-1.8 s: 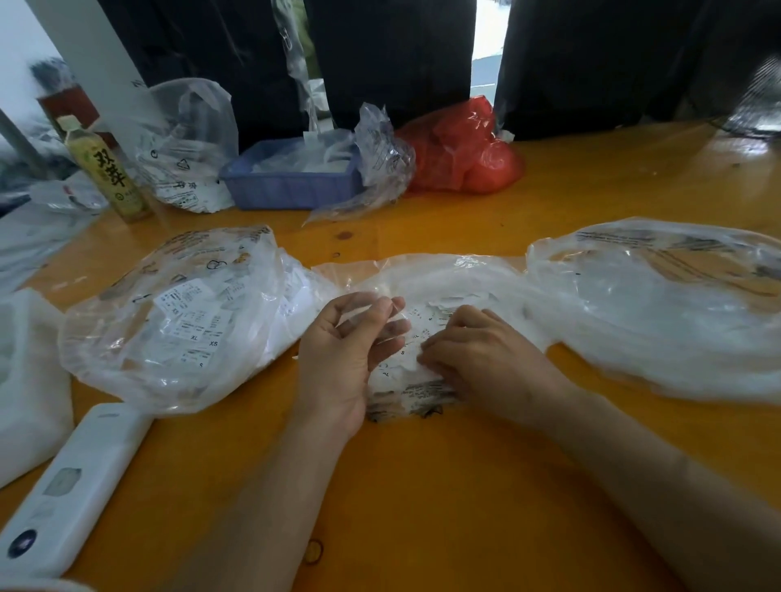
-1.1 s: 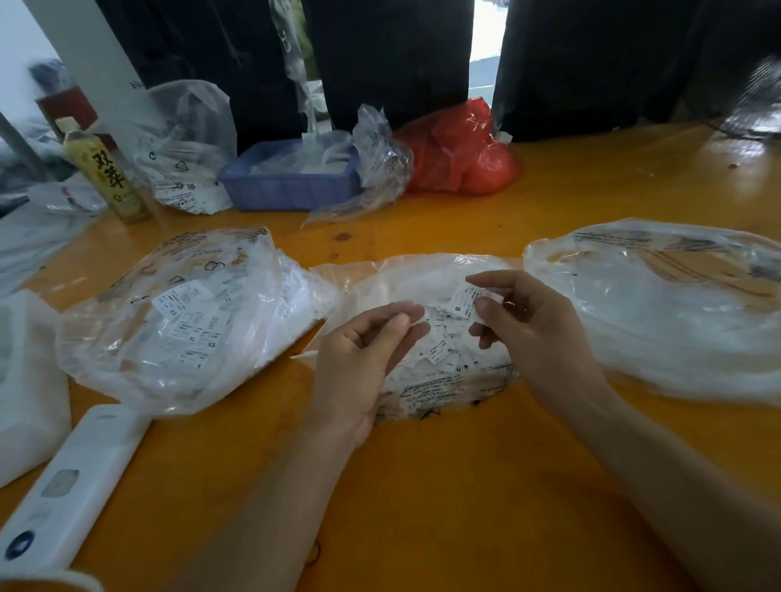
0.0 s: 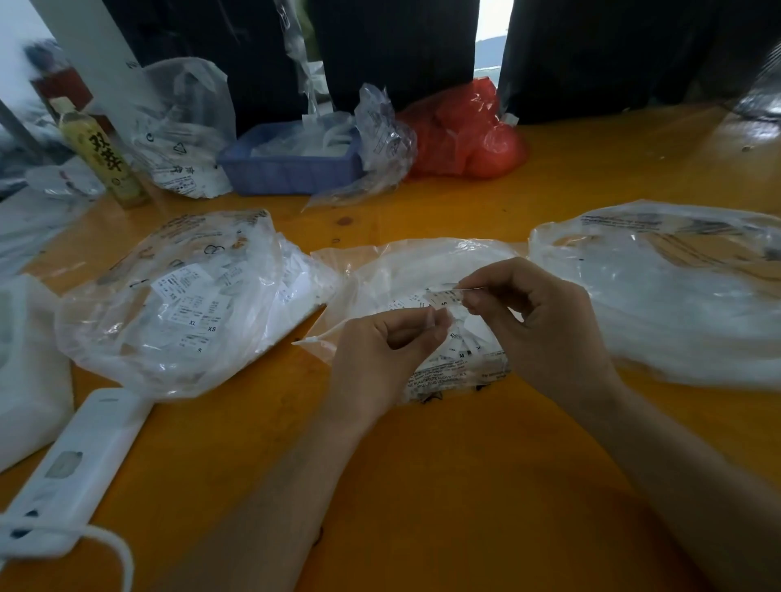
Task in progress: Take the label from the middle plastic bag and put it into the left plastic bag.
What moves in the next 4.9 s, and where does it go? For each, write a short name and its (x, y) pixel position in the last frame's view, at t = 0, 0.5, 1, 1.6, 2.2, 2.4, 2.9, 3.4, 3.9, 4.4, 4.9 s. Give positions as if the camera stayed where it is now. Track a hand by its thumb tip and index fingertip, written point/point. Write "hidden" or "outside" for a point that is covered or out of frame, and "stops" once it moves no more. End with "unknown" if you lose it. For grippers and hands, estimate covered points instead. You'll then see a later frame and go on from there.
white printed label: (445, 299) (447, 316) (436, 336) (435, 318) (439, 312) (439, 312) (233, 251) (221, 268) (209, 286) (197, 304) (197, 304)
small clear plastic sleeve: hidden hidden hidden hidden hidden hidden hidden hidden (546, 230) (447, 304) (443, 311)
left hand: (442, 329)/(442, 312) (434, 324)/(437, 305) (434, 314)/(435, 299) (423, 312)/(418, 279) (405, 302)/(400, 292) (416, 295)/(408, 284) (231, 248)/(228, 226) (204, 286)/(215, 282) (210, 252)/(189, 248) (462, 323)/(439, 273) (440, 304)/(444, 305)
right hand: (472, 294)/(464, 281) (470, 294)/(454, 281) (446, 317)/(438, 304) (459, 303)/(457, 295) (468, 293)/(469, 290) (468, 296)/(469, 291) (556, 231)/(551, 246) (618, 290)/(606, 310) (569, 228)/(567, 217) (467, 305)/(456, 296) (473, 295)/(461, 284)

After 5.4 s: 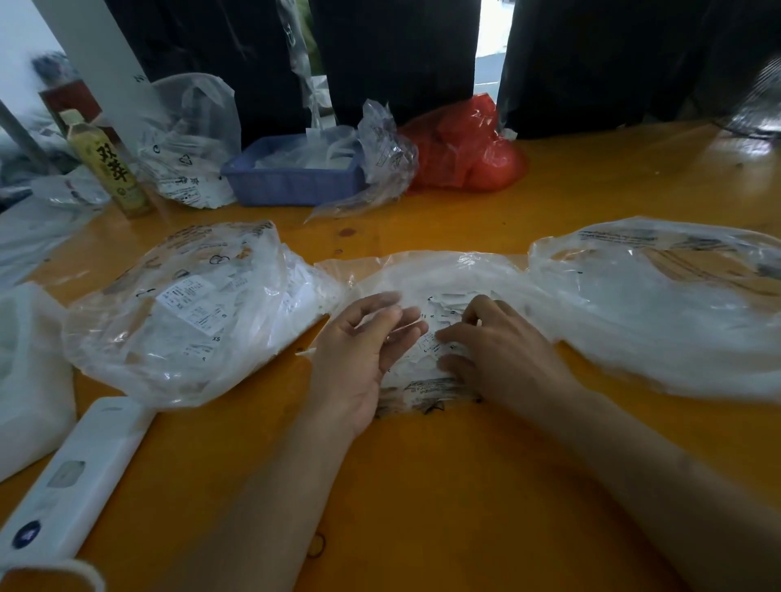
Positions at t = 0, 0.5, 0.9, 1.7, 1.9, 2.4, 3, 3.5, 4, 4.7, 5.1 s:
white printed label: hidden hidden (498, 297) (467, 304) (462, 308) (456, 324) (443, 328) hidden hidden (204, 320) (204, 320)
small clear plastic sleeve: (405, 322) (411, 317) (417, 316) (440, 327) (443, 327) (446, 334) (443, 330) hidden hidden hidden hidden
small clear plastic sleeve: hidden hidden hidden hidden hidden hidden hidden hidden hidden (450, 332) (411, 332)
left hand: (396, 308)/(400, 300) (405, 315)/(399, 296) (406, 306)/(413, 303) (436, 325)/(440, 311) (438, 327)/(442, 313) (439, 329)/(442, 314) (434, 325)/(429, 300) (186, 307)/(190, 288) (236, 273)/(226, 268) (437, 323)/(445, 321) (403, 315)/(404, 321)
right hand: (439, 354)/(435, 326) (472, 297)/(475, 300) (484, 293)/(486, 299) (492, 289)/(482, 279) (489, 294)/(479, 284) (472, 315)/(454, 287) (464, 318)/(459, 306) (602, 295)/(601, 296) (621, 257)/(609, 277) (464, 314)/(469, 298) (464, 323)/(457, 308)

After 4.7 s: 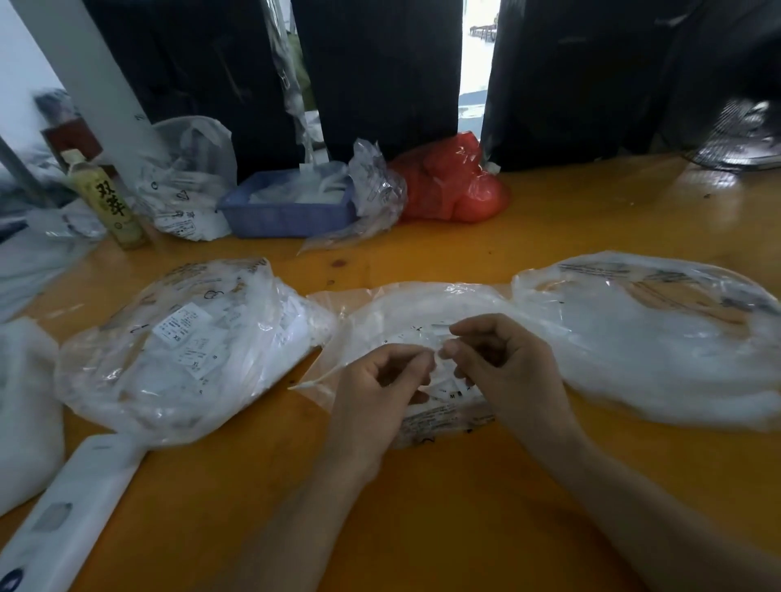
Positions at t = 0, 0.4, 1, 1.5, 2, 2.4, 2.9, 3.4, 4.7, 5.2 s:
white printed label: hidden hidden hidden hidden hidden (489, 321) (480, 325) (455, 349) (428, 378) (357, 316)
small clear plastic sleeve: (437, 364) (401, 364) (406, 363) (414, 368) (413, 354) (437, 371) (440, 367) (447, 373) (429, 379) (357, 318)
left hand: (425, 355)/(433, 353) (392, 347)/(393, 353) (397, 347)/(402, 347) (429, 368)/(426, 361) (411, 349)/(407, 349) (438, 371)/(436, 359) (440, 366)/(438, 354) (445, 377)/(452, 365) (426, 355)/(425, 345) (348, 326)/(348, 292)
right hand: (450, 347)/(454, 331) (451, 354)/(444, 339) (441, 371)/(441, 367) (465, 345)/(453, 328) (455, 352)/(444, 334) (476, 325)/(478, 314) (481, 330)/(476, 320) (457, 351)/(449, 341) (439, 367)/(434, 358) (521, 303)/(523, 292)

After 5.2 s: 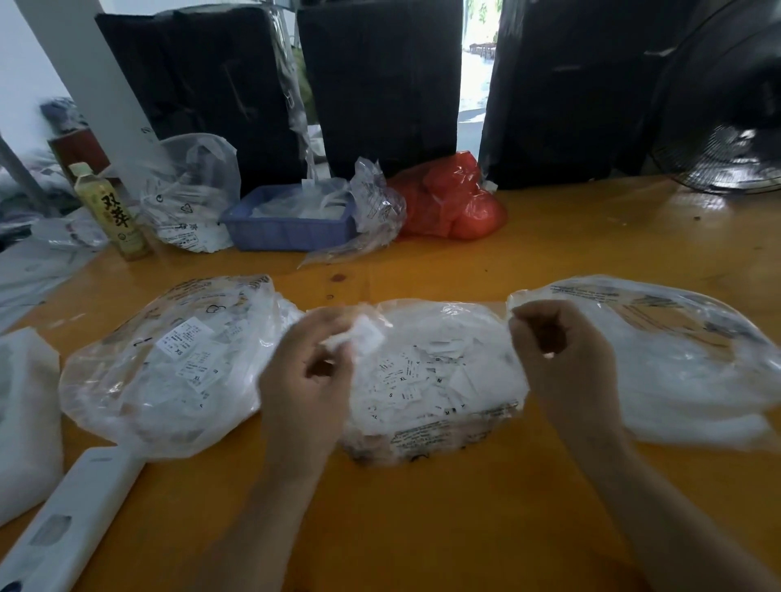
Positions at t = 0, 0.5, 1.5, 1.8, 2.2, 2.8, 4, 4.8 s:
white printed label: (356, 337) (300, 346) (190, 363) stops
small clear plastic sleeve: hidden hidden (432, 381) (421, 385) (405, 391) (389, 371) (413, 385) (433, 391)
left hand: (347, 344)/(348, 312) (209, 355)/(214, 350) (423, 369)/(430, 371) (422, 354)/(422, 362) (397, 356)/(408, 360) (371, 349)/(380, 349) (405, 370)/(417, 366) (419, 372)/(424, 362)
right hand: (514, 324)/(517, 315) (582, 341)/(573, 344) (445, 363)/(443, 401) (424, 388)/(430, 412) (433, 375)/(440, 395) (416, 388)/(411, 365) (462, 371)/(466, 376) (447, 354)/(448, 382)

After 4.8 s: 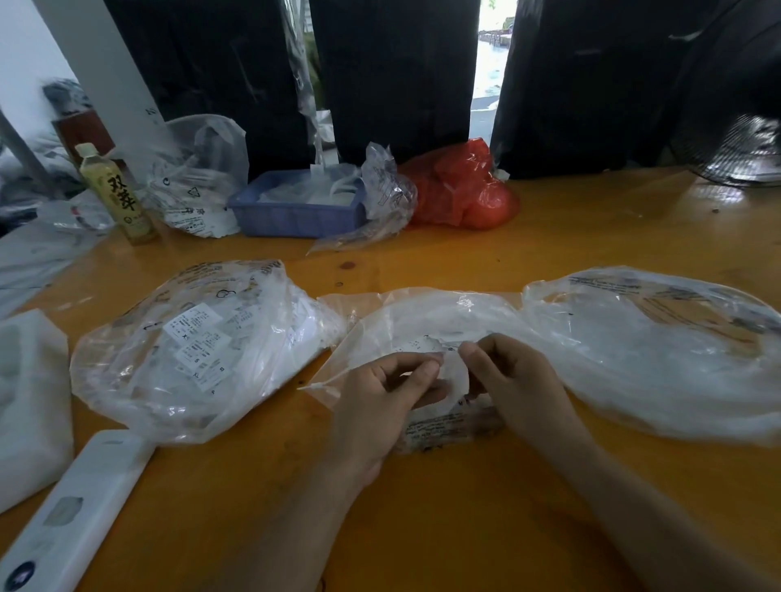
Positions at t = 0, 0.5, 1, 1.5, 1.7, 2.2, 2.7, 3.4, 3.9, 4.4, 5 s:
white printed label: hidden hidden (477, 346) (474, 339) (465, 345) (458, 352) (454, 360) (429, 404) (402, 330) (314, 341) (214, 353)
small clear plastic sleeve: (449, 381) (445, 397) (441, 361) (452, 367) (451, 366) (446, 364) (445, 366) (428, 404) (401, 331) hidden hidden
left hand: (436, 361)/(441, 351) (436, 360)/(447, 361) (426, 355)/(438, 347) (438, 366)/(444, 349) (438, 364)/(442, 347) (435, 365)/(436, 349) (434, 371)/(434, 350) (438, 365)/(434, 347) (379, 336)/(391, 317) (202, 357)/(206, 344) (454, 353)/(454, 338)
right hand: (465, 343)/(464, 371) (448, 370)/(437, 365) (492, 339)/(490, 341) (493, 340)/(496, 329) (489, 345)/(489, 336) (483, 348)/(485, 339) (479, 356)/(475, 345) (446, 385)/(439, 371) (506, 326)/(512, 318) (592, 339)/(589, 332) (533, 316)/(526, 301)

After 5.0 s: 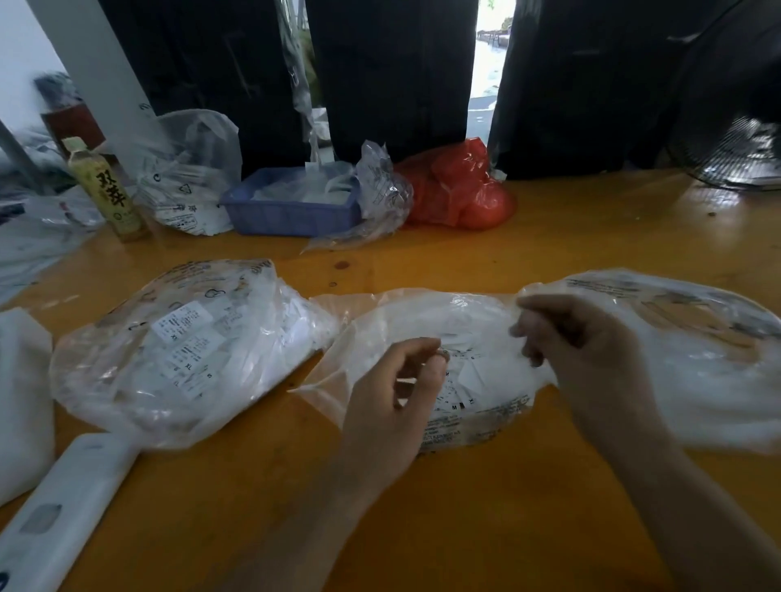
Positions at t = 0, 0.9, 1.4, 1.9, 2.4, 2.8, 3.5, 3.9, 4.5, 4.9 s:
white printed label: hidden hidden hidden hidden (486, 345) (492, 343) (467, 349) (461, 351) (460, 362) (453, 368)
small clear plastic sleeve: (510, 317) (440, 384) (426, 361) (399, 360) (427, 362) (424, 363) (449, 378) stops
left hand: (447, 358)/(448, 342) (434, 362)/(437, 357) (403, 348)/(411, 346) (396, 347)/(399, 344) (420, 362)/(421, 346) (407, 356)/(416, 347) (441, 381)/(443, 364) (441, 384)/(444, 366) (430, 373)/(436, 359) (430, 369)/(441, 363)
right hand: (529, 320)/(522, 305) (448, 366)/(449, 374) (446, 366)/(448, 386) (448, 388)/(437, 380) (477, 348)/(499, 311) (489, 341)/(479, 335) (482, 344)/(482, 334) (481, 346)/(482, 336) (475, 357)/(466, 330) (474, 360)/(470, 345)

